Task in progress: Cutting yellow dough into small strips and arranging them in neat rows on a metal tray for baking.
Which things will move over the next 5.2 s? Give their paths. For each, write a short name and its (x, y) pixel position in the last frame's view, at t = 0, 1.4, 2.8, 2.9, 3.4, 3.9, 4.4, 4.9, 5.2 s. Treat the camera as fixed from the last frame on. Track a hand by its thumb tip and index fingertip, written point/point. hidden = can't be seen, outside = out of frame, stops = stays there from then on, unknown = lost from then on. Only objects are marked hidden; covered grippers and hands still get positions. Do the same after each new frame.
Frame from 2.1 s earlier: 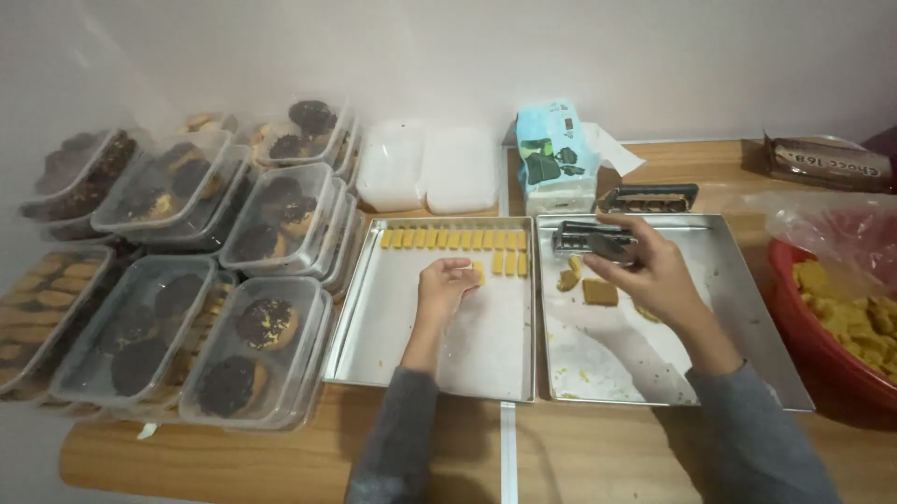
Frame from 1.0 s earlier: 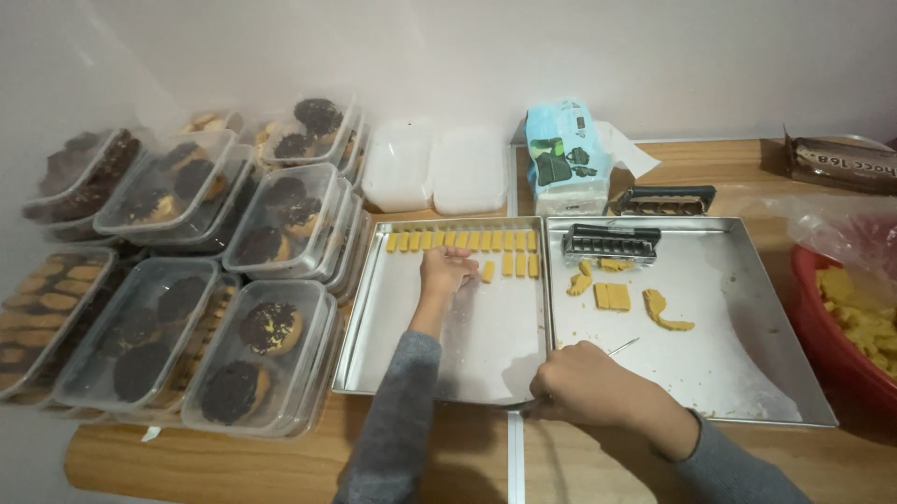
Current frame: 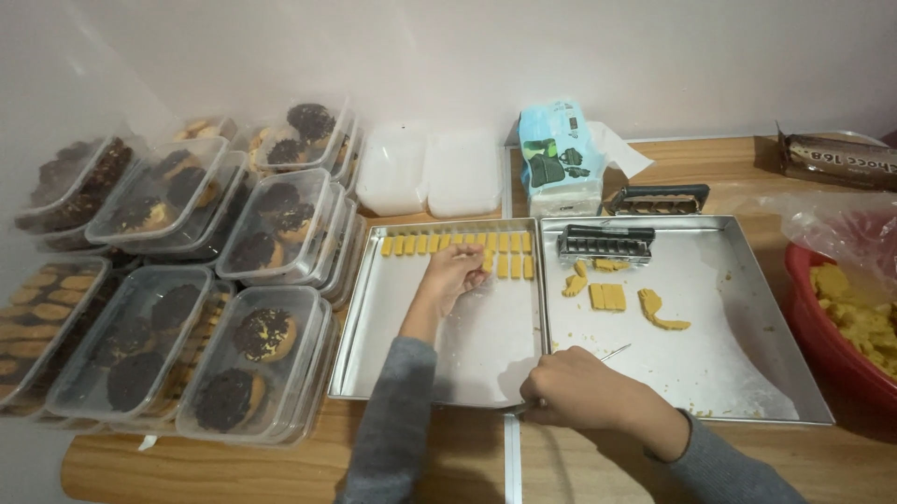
left hand: (483, 257)/(482, 250) (469, 264)/(483, 260) (483, 278)/(489, 266) (485, 278)/(489, 265) (483, 276)/(484, 260) (488, 273)/(487, 264) (478, 274)/(490, 280) (492, 284)/(493, 284) (501, 281)/(493, 290)

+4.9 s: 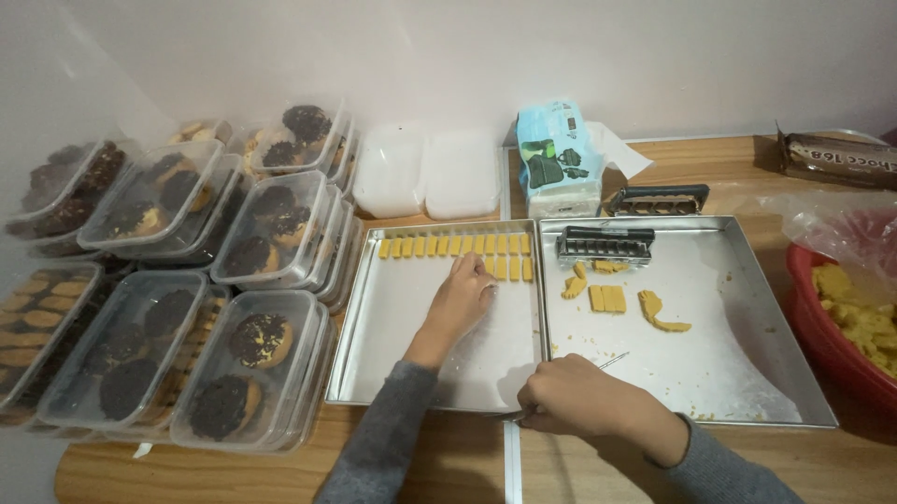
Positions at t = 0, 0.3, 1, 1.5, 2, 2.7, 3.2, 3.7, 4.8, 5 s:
metal spoon: (563, 386) (561, 387) (667, 312) (724, 294) (742, 266) (737, 268) (733, 268) (748, 236) (693, 248) (689, 253)
left hand: (491, 286)/(491, 286) (499, 283)/(492, 292) (567, 313)/(568, 310) (522, 251)/(532, 267) (462, 290)/(482, 237) (481, 279)/(483, 256) (481, 279)/(483, 257) (482, 287)/(501, 272) (618, 384)/(627, 395) (613, 387)/(623, 398)
right hand: (528, 418)/(554, 416) (526, 419)/(551, 418) (656, 340)/(648, 335) (696, 314)/(711, 324) (706, 284)/(696, 284) (698, 281)/(692, 285) (696, 285)/(698, 296) (741, 234)/(709, 244) (691, 242)/(692, 238) (690, 245)/(690, 242)

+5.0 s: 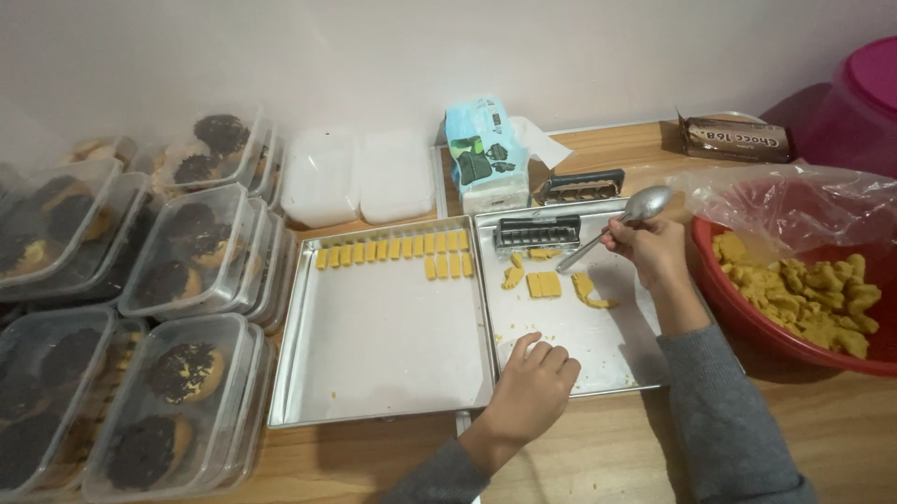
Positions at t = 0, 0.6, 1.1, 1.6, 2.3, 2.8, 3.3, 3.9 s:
metal spoon: (611, 232) (583, 250) (591, 328) (582, 334) (612, 328) (596, 335) (588, 343) (588, 342)
right hand: (611, 225)/(611, 223) (580, 251)/(570, 254) (602, 340)/(587, 337) (583, 374)/(577, 346) (605, 332)/(606, 327) (587, 387)/(589, 342) (585, 369)/(571, 349) (579, 370)/(568, 350)

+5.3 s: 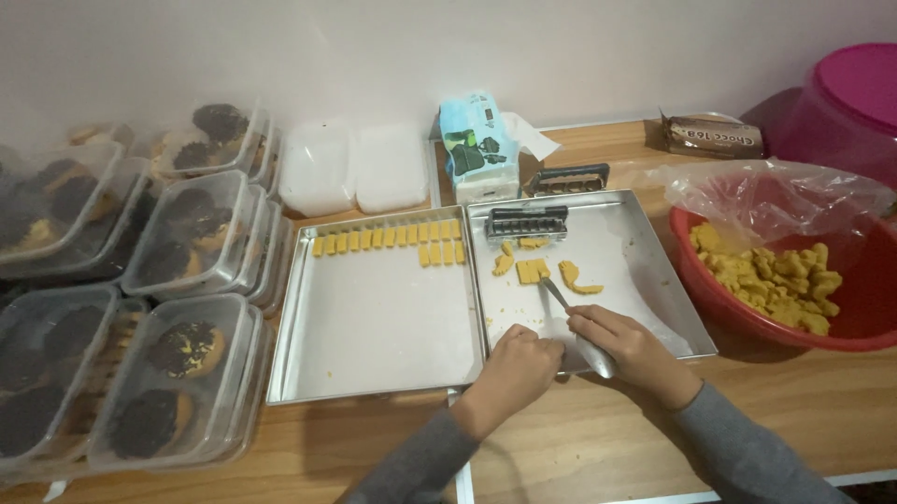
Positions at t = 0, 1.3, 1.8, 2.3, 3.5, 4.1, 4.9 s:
metal spoon: (573, 316) (569, 304) (557, 330) (562, 334) (565, 337) (550, 345) (562, 336)
yellow dough strip: (542, 269) (541, 258) (510, 280) (502, 295) (519, 298) (511, 288) (515, 307)
left hand: (555, 351)/(549, 363) (554, 351)/(544, 366) (514, 295)/(506, 257) (499, 296)/(498, 277) (516, 302)/(506, 278) (518, 299)/(508, 279) (509, 290)/(503, 274)
right hand: (565, 343)/(555, 325) (576, 344)/(559, 299) (568, 367)/(553, 341) (572, 356)/(560, 340) (558, 406)/(577, 362) (549, 399)/(557, 373) (542, 412)/(565, 355)

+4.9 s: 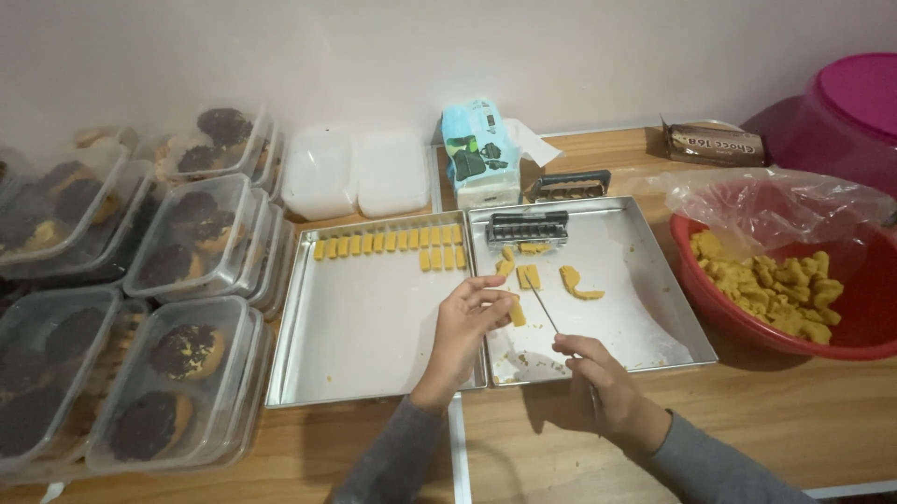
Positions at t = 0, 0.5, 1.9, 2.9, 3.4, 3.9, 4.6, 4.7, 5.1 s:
metal spoon: (563, 343) (540, 363) (562, 341) (586, 325) (586, 321) (585, 321) (590, 315) (590, 317) (598, 314)
yellow dough strip: (517, 314) hidden (499, 297) (519, 320) (514, 313) stops
left hand: (511, 296)/(505, 281) (495, 291)/(490, 283) (504, 304)/(490, 281) (520, 326)/(524, 303) (520, 318)/(516, 296) (522, 317)/(516, 294) (515, 316)/(517, 296) stops
right hand: (543, 419)/(567, 363) (544, 400)/(541, 393) (589, 375)/(573, 366) (609, 313)/(602, 316) (613, 310)/(606, 312) (613, 311)/(606, 312) (616, 309)/(611, 310) (617, 309)/(610, 310) (626, 305)/(620, 308)

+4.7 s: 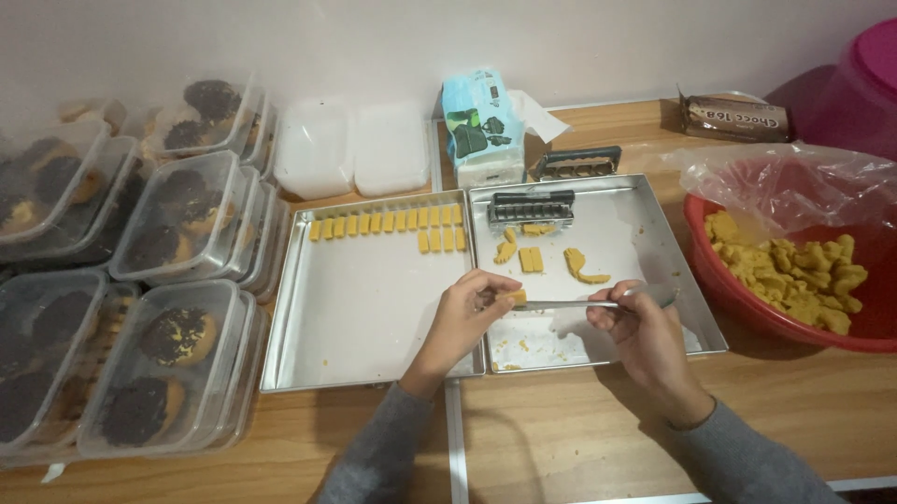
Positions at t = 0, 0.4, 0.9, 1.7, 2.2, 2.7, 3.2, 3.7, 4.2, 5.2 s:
metal spoon: (594, 304) (602, 301) (604, 298) (561, 345) (559, 342) (550, 339) (547, 337) (564, 332) (597, 310) (595, 312)
yellow dough strip: (517, 298) (519, 296) (512, 290) (513, 289) (513, 285) (515, 278) (511, 277) (513, 281) (512, 281) (531, 304)
left hand: (515, 303)/(519, 285) (516, 303)/(521, 287) (516, 295)/(517, 280) (511, 289)/(503, 274) (509, 287)/(507, 268) (521, 295)/(510, 264) (516, 292)/(507, 264) (506, 284)/(507, 263) (516, 290)/(509, 264) (535, 318)/(534, 289)
right hand: (623, 295)/(615, 296) (632, 292)/(626, 294) (635, 292)/(630, 292) (565, 388)/(575, 381) (561, 386)/(565, 370) (557, 386)/(558, 378) (540, 405)/(551, 371) (570, 366)/(568, 359) (609, 321)/(611, 333) (612, 297)/(616, 302)

